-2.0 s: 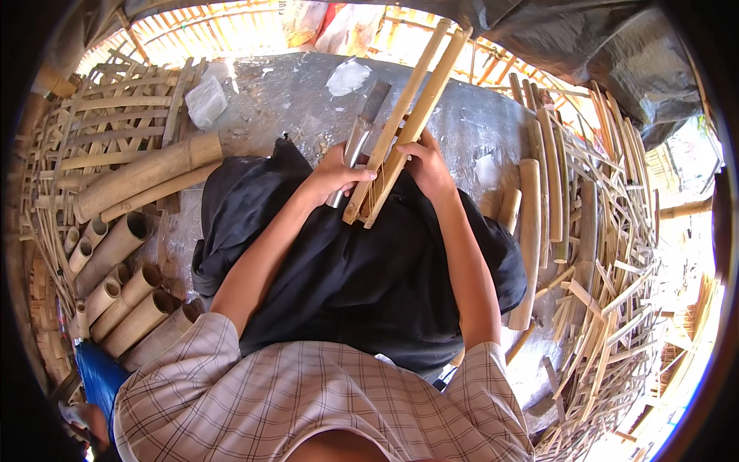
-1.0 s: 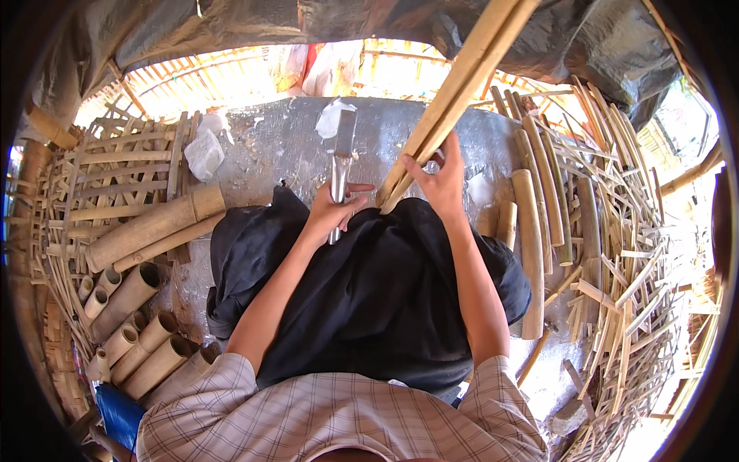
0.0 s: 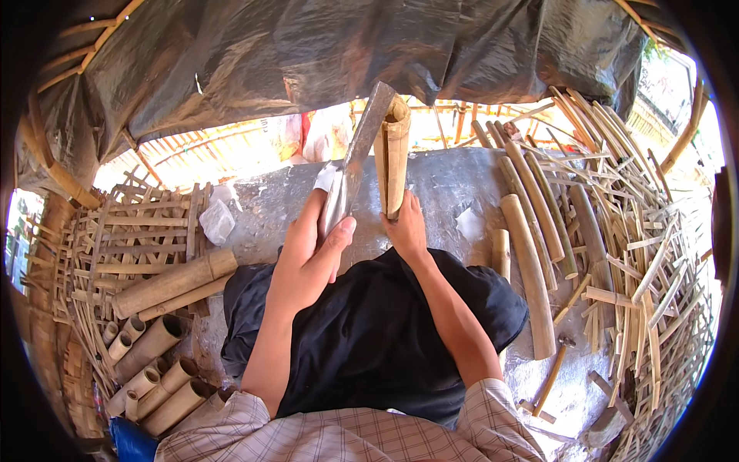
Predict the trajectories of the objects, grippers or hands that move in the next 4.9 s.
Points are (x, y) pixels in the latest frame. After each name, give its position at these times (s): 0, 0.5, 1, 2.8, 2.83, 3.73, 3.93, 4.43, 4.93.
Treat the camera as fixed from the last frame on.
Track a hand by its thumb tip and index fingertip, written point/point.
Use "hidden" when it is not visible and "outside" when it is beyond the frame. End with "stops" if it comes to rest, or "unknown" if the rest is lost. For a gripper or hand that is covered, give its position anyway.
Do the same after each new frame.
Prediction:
metal chisel-like knife: (352, 162) (353, 141) (346, 137) (346, 130) (344, 130) (350, 116) (356, 107) (381, 100) (375, 126)
split bamboo piece: (393, 156) (379, 158) (373, 156) (380, 154) (379, 155) (390, 161) (392, 158) (410, 153) (406, 159)
thick bamboo club: (501, 259) (501, 259) (501, 259) (501, 259) (501, 259) (501, 259) (500, 261) (552, 247) (443, 129)
left hand: (349, 217)/(347, 208) (348, 188)/(341, 188) (344, 184)/(326, 188) (325, 179)/(309, 165) (324, 180)/(309, 165) (334, 160)/(321, 159) (337, 149)/(322, 148) (357, 132)/(346, 126) (357, 166)/(345, 161)
right hand: (386, 215)/(398, 193) (384, 214)/(395, 190) (382, 214)/(393, 192) (386, 216)/(398, 194) (385, 216)/(398, 194) (515, 328)/(534, 317) (486, 369)/(507, 357) (545, 329)/(556, 301) (505, 253)/(526, 195)

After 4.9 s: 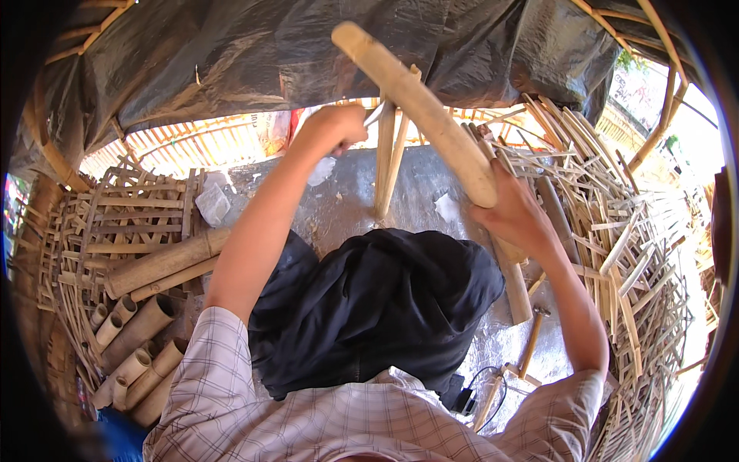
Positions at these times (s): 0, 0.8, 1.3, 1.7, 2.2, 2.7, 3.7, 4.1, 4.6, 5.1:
metal chisel-like knife: (373, 115) (335, 241) (339, 233) (318, 212) (306, 223) (316, 229) (301, 227) (309, 228) (311, 228) (323, 230)
split bamboo piece: (390, 150) (409, 122) hidden hidden hidden hidden hidden hidden hidden hidden
thick bamboo club: (430, 118) (429, 186) (408, 186) (389, 182) (401, 187) (487, 236) (469, 233) stops
hollow bamboo tube: (508, 189) (508, 189) (508, 189) (508, 189) (508, 189) (508, 189) (508, 189) (508, 189) (501, 186) (516, 164)
left hand: (357, 147)/(346, 143) (333, 257)/(322, 256) (337, 248)/(329, 251) (331, 224)/(324, 227) (315, 222)/(310, 225) (316, 227)/(310, 229) (306, 233)/(301, 235) (315, 233)/(309, 236) (322, 238)/(317, 241) (329, 235)/(323, 238)
right hand: (480, 210)/(495, 168) (453, 223)/(458, 207) (435, 233)/(444, 213) (429, 228)/(431, 207) (450, 206)/(446, 189) (489, 291)/(496, 288) (493, 278)/(512, 273) (510, 259)/(525, 259) (523, 234)/(537, 239) (546, 171)/(553, 168)

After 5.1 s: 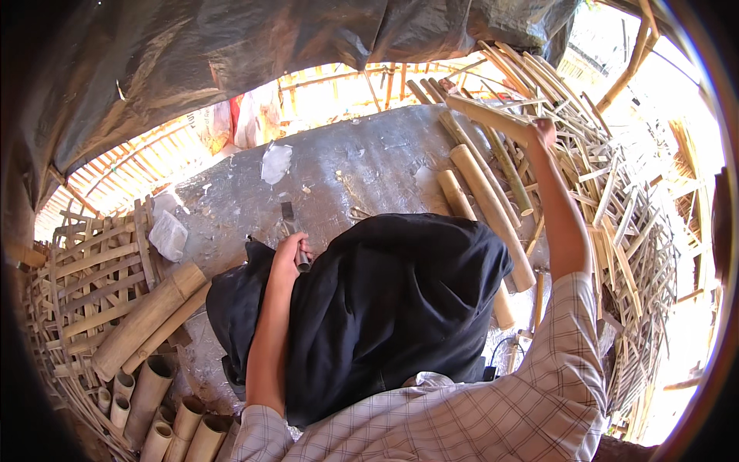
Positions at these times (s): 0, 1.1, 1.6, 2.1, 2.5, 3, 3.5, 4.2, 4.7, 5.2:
metal chisel-like knife: (293, 231) (292, 219) (297, 211) (287, 210) (290, 212) (285, 214) (286, 222) (268, 230) (233, 192) (263, 150)
hollow bamboo tube: (491, 118) (401, 113) (391, 103) (329, 75) (305, 113) (309, 107) (312, 104) (294, 145) (293, 129) (286, 124)
left hand: (301, 235)/(295, 240) (308, 222)/(304, 229) (315, 218)/(308, 223) (306, 214)/(302, 220) (310, 215)/(307, 222) (304, 218)/(300, 225) (303, 226)/(298, 233) (280, 237)/(277, 243) (260, 226)/(249, 224) (283, 226)/(255, 196)
right hand: (523, 121)/(530, 118) outside outside outside (297, 44)/(282, 24) (291, 70)/(313, 44) (310, 138)/(323, 97) (285, 180)/(292, 141) (283, 167)/(297, 133) (282, 163)/(298, 131)

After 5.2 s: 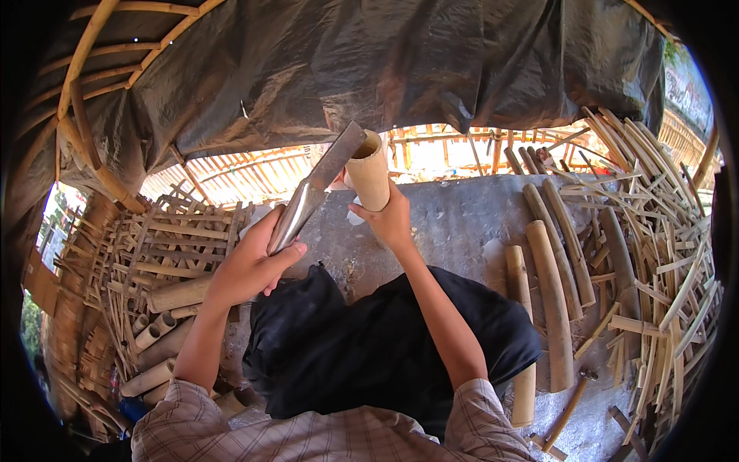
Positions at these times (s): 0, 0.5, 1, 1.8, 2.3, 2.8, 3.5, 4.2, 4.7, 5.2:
metal chisel-like knife: (309, 191) (297, 165) (287, 132) (299, 137) (301, 140) (315, 132) (311, 131) (306, 142) (305, 144) (311, 139)
thick bamboo club: (522, 306) (522, 306) (522, 306) (522, 306) (520, 288) (541, 289) (530, 114) (420, 148) (421, 143) (440, 93)
hollow bamboo tube: (369, 176) (366, 175) (360, 173) (361, 179) (355, 181) (358, 177) (350, 182) (343, 188) (344, 189) (350, 183)
left hand: (305, 246)/(301, 221) (289, 208)/(285, 193) (285, 162)/(278, 168) (300, 168)/(287, 180) (300, 173)/(290, 181) (309, 164)/(296, 168) (285, 165)/(282, 153) (286, 179)/(285, 164) stops
right hand: (351, 207)/(371, 183) (380, 213)/(394, 190) (431, 221)/(439, 201) (527, 343)/(536, 345) (518, 404)/(519, 404) (531, 386)/(542, 373) (525, 256)/(547, 208) (456, 275)/(476, 228) (469, 267)/(490, 198) (463, 248)/(477, 179)

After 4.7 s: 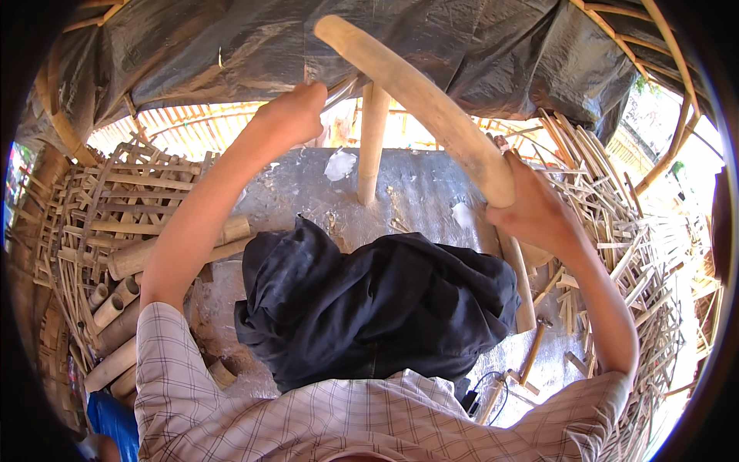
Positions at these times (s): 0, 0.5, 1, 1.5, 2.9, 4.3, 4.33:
metal chisel-like knife: (341, 91) (346, 89) (338, 92) (347, 102) (340, 117) (339, 128) (338, 128)
thick bamboo club: (436, 113) (470, 79) (504, 73) (530, 71) (413, 128) (426, 82) (386, 107)
left hand: (311, 118)/(309, 102) (313, 120)/(311, 104) (303, 123)/(302, 108) (315, 129)/(315, 114) (314, 139)/(311, 125) (306, 154)/(306, 141) (307, 158)/(307, 144)
right hand: (494, 207)/(506, 162) (502, 191)/(511, 147) (491, 154)/(507, 115) (523, 136)/(543, 92) (466, 205)/(475, 168) (444, 182)/(457, 156) (442, 195)/(452, 168)

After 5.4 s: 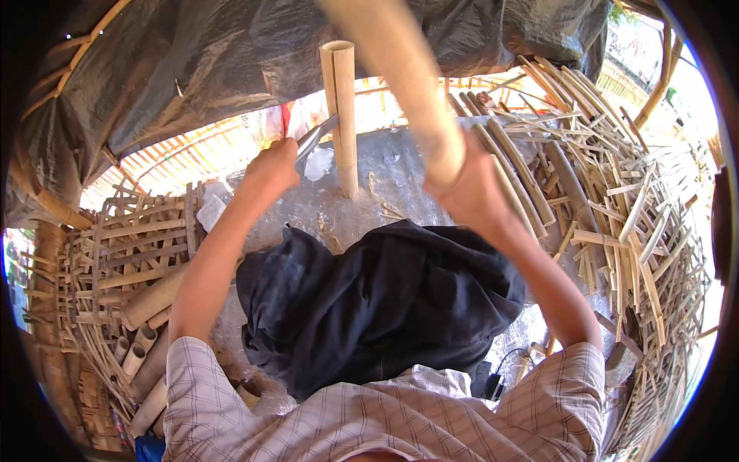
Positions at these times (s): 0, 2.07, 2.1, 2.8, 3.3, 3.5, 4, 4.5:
metal chisel-like knife: (312, 139) (300, 178) (302, 179) (292, 181) (302, 186) (291, 184) (301, 203) (288, 168)
thick bamboo club: (404, 75) (366, 127) (369, 125) (349, 180) (341, 200) (344, 165) (328, 157) (300, 143)
hollow bamboo tube: (343, 120) (339, 147) (341, 151) (335, 112) (369, 124) (358, 104) (390, 186) (350, 120)
left hand: (286, 176)/(284, 159) (285, 197)/(289, 201) (286, 198)/(290, 201) (278, 191)/(283, 198) (285, 193)/(287, 200) (270, 192)/(275, 200) (259, 191)/(268, 213) (245, 165)/(255, 183)
right hand: (433, 180)/(446, 146) (405, 247)/(412, 217) (404, 247)/(411, 218) (389, 266)/(389, 246) (373, 291)/(370, 277) (374, 304)/(365, 288) (373, 335)/(341, 310) (330, 286)/(314, 261)

